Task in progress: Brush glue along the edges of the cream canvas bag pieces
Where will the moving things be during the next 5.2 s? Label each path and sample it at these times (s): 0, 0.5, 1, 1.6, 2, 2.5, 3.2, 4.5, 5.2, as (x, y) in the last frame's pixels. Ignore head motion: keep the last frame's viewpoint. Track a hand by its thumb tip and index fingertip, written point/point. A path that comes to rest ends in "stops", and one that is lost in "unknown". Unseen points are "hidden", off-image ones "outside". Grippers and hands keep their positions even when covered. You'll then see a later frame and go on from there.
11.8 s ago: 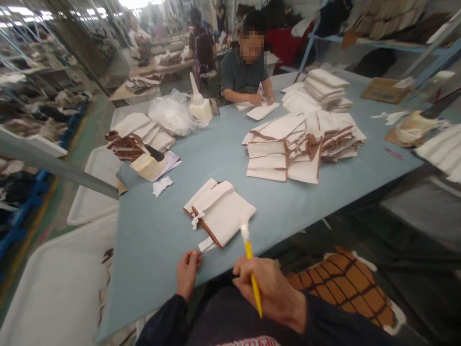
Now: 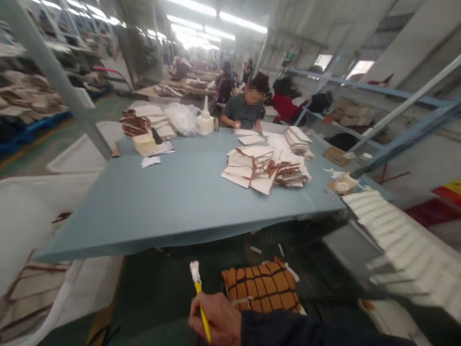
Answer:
yellow-handled glue brush: (200, 298) (233, 244) (256, 208) (289, 173) (279, 164) (265, 159) (268, 143) (259, 144) (252, 144)
cream canvas bag piece with brown lining: (236, 176) (236, 176) (236, 176) (231, 180) (223, 186) (214, 187) (226, 193) (223, 192) (224, 184)

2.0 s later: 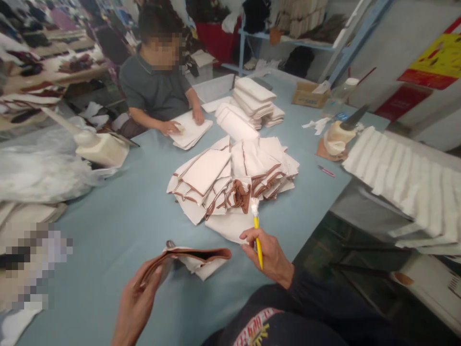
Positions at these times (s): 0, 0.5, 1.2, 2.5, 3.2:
yellow-handled glue brush: (257, 233) (224, 330) (203, 316) (181, 320) (157, 330)
cream canvas bag piece with brown lining: (189, 260) (169, 311) (194, 309) (187, 322) (179, 315)
left hand: (164, 268)/(167, 259) outside outside outside unknown
right hand: (244, 245)/(247, 243) outside/(213, 329) outside/(203, 320) outside/(175, 330) outside/(161, 335)

